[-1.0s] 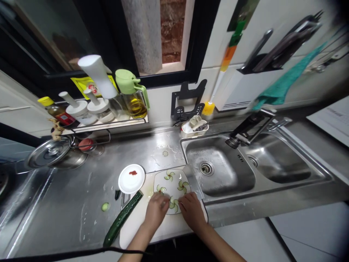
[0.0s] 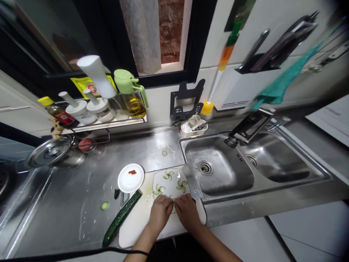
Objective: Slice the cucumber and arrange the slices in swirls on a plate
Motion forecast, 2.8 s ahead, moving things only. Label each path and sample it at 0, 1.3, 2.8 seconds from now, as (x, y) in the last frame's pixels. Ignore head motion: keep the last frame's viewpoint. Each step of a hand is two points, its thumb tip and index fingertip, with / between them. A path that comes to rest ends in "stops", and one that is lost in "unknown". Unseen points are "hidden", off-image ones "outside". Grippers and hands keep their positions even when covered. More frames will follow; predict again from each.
left hand: (171, 203)/(174, 203) (157, 203)/(156, 201) (152, 202)/(149, 197)
right hand: (177, 204)/(174, 205) (189, 191)/(187, 189) (180, 193)/(185, 183)

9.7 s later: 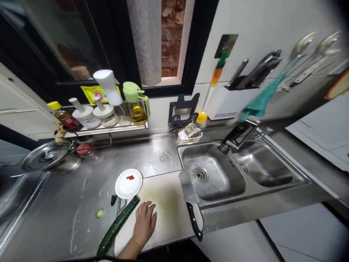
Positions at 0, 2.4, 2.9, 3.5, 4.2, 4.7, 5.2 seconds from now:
square white plate: hidden hidden hidden (229, 209) (164, 160) stops
round pale cucumber slice: hidden hidden hidden (223, 206) (162, 157) stops
half-moon cucumber slices: hidden hidden hidden (215, 188) (169, 152) stops

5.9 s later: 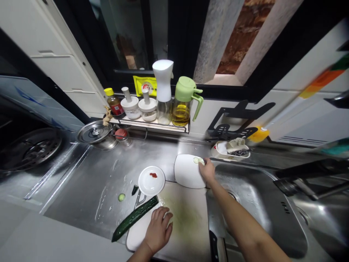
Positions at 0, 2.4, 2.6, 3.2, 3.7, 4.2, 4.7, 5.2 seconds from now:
long dark green cucumber: (134, 216) (133, 219) (132, 219) (166, 230) (160, 229) (158, 229) (154, 232) (153, 233)
black-handled kitchen knife: (215, 229) (215, 229) (215, 229) (216, 229) (200, 226) (190, 216) (188, 223) (190, 232)
left hand: (170, 223)/(173, 215) (149, 211)/(149, 202) (148, 211)/(149, 202) (183, 225)/(186, 214) (177, 222)/(183, 212) (184, 221)/(188, 215) (181, 222)/(185, 217) (180, 223)/(184, 218)

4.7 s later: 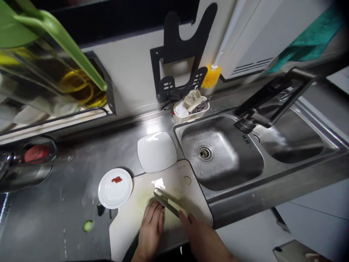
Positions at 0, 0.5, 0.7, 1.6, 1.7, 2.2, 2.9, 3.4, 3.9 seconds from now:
black-handled kitchen knife: (170, 205) (173, 212) (174, 212) (171, 208) (171, 207) (168, 202) (171, 203) (176, 214) (176, 213)
right hand: (196, 228)/(179, 213) (204, 239)/(184, 221) (204, 238)/(185, 222) (197, 229)/(183, 222) (196, 228)/(182, 221) (191, 222)/(178, 215) (198, 226)/(181, 213) (207, 239)/(188, 226) (205, 234)/(187, 225)

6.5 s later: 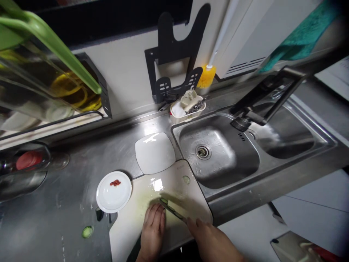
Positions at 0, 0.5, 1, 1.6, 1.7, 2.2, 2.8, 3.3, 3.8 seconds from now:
black-handled kitchen knife: (176, 213) (173, 210) (170, 206) (173, 203) (174, 202) (173, 218) (175, 219) (174, 218) hidden
small stack of cucumber rounds: hidden hidden (169, 205) (175, 201) stops
right hand: (204, 233)/(188, 227) (199, 228)/(184, 222) (194, 224)/(181, 221) unknown

